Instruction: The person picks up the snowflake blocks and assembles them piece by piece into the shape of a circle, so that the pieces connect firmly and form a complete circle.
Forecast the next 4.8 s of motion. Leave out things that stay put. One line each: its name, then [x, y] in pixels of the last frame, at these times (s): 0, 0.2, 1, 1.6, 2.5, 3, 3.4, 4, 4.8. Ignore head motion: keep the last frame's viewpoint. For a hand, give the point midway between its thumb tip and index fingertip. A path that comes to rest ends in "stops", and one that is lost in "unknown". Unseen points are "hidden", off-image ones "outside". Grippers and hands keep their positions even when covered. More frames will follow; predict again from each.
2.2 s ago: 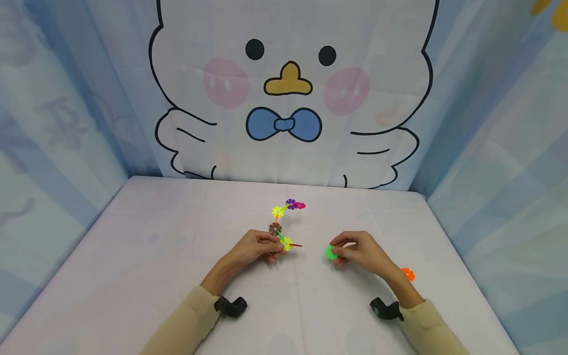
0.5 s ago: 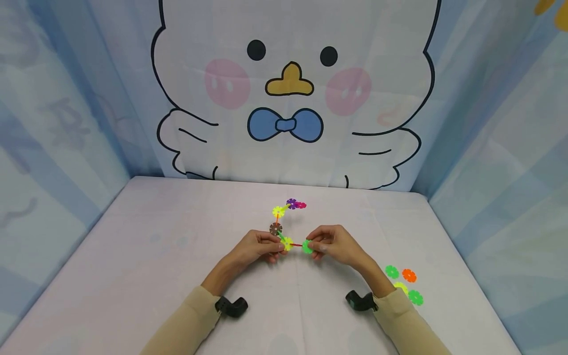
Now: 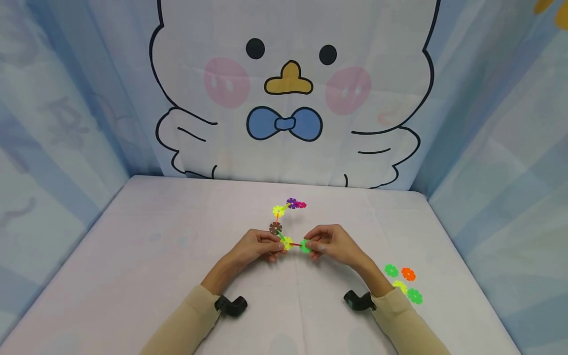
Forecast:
multicolored snowflake block chain: [276, 228] [275, 227] [273, 228] [274, 228] [283, 216] [285, 214] stops
green snowflake block: [306, 246] [306, 245] [303, 246] [302, 247] [298, 248] [292, 248] stops
right hand: [307, 243] [307, 243] [305, 243] [303, 245] [302, 249] [297, 250] [297, 250] [351, 251] [390, 271]

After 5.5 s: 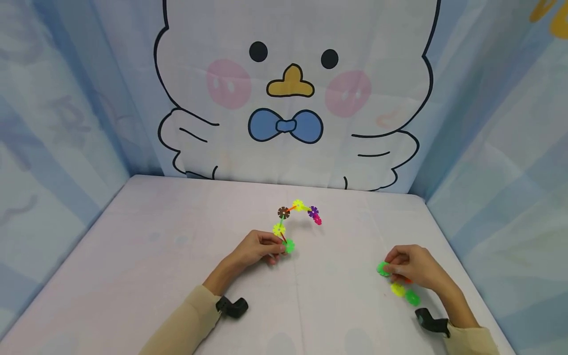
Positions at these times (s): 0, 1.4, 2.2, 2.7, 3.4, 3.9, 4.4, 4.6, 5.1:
green snowflake block: [383, 268] [300, 248] [299, 248] [298, 247] [297, 247] [295, 246] stops
right hand: [384, 266] [304, 248] [303, 248] [303, 249] [300, 250] [299, 250] [297, 250] stops

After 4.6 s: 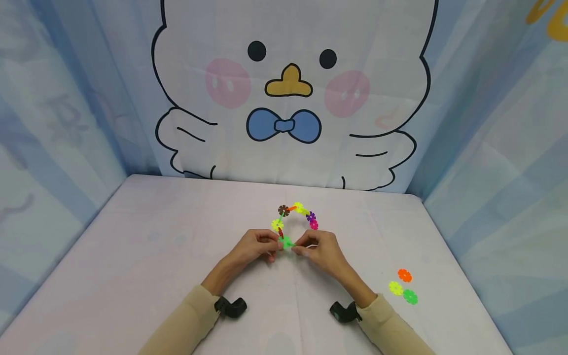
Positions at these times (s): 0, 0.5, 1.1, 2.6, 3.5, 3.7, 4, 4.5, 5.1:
orange snowflake block: [405, 275] [405, 275] [405, 275] [404, 274] [399, 270] [380, 265] [345, 256] [308, 253] [298, 255]
right hand: [295, 248] [292, 247] [292, 247] [402, 272] [399, 268] [380, 262] [345, 254] [311, 253] [299, 253]

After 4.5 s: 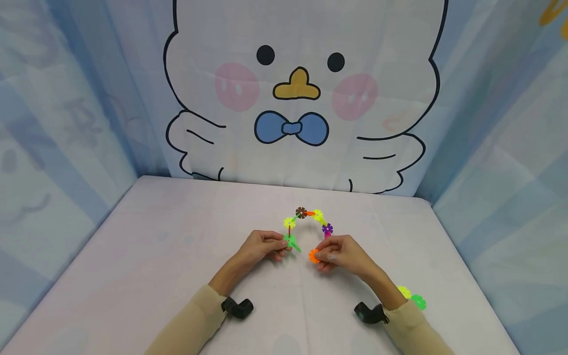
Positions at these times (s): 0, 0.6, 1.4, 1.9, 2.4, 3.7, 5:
orange snowflake block: [315, 255] [305, 257] [302, 256] [301, 258] [298, 258] [299, 253] [295, 250]
left hand: [290, 242] [290, 242] [290, 242] [290, 242] [288, 243] [296, 253] [293, 249]
right hand: [318, 255] [306, 256] [305, 254] [304, 256] [301, 256] [303, 250] [378, 267]

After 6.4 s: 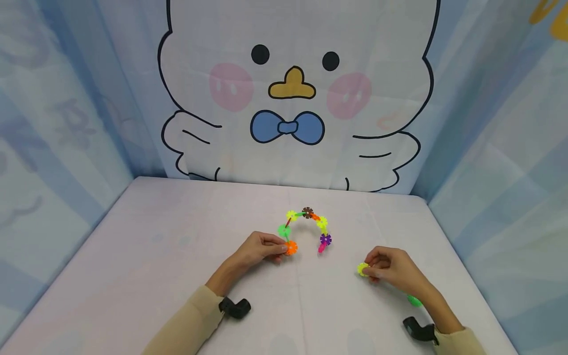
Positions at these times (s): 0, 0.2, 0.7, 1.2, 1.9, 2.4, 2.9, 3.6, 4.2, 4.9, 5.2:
yellow snowflake block: [363, 269] [343, 264] [312, 254] [302, 252] [300, 251] stops
right hand: [365, 267] [346, 263] [314, 254] [304, 253] [302, 254] [300, 253] [300, 252] [300, 253] [298, 252] [346, 258] [383, 271]

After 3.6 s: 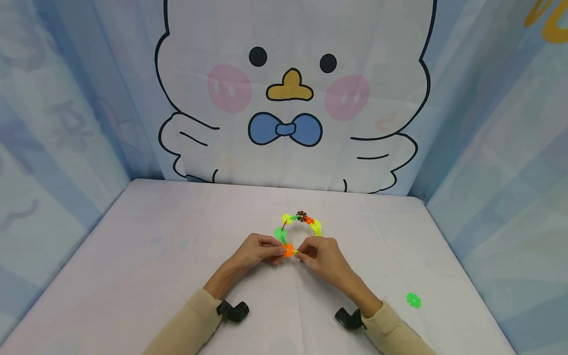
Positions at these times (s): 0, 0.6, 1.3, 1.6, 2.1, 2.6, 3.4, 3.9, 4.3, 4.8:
green snowflake block: [414, 300] [414, 300] [414, 300] [414, 300] [414, 298] [400, 290] [326, 258] [308, 256] stops
right hand: [298, 255] [296, 254] [344, 260] [382, 273] [411, 298] [397, 288] [325, 257] [309, 254] stops

